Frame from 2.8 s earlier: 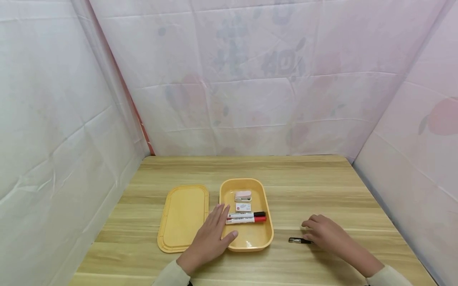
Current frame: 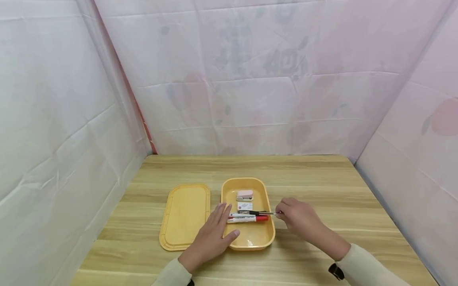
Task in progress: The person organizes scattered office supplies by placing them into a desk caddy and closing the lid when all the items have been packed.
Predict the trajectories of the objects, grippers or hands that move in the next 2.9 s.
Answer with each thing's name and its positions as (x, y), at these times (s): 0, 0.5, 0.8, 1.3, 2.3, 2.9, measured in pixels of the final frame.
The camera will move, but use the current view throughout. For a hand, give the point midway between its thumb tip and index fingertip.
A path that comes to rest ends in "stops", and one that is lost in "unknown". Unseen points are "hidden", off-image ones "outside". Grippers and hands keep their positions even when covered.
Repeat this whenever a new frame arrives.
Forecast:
black and clear gel pen: (260, 213) (249, 220) (246, 223) stops
right hand: (282, 217) (268, 221) (264, 223) (265, 225) (260, 222) (242, 235)

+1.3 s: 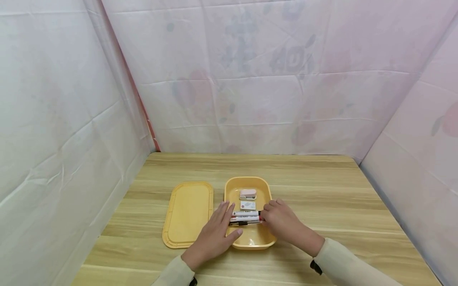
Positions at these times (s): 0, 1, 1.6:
right hand: (268, 224) (264, 221) (245, 235)

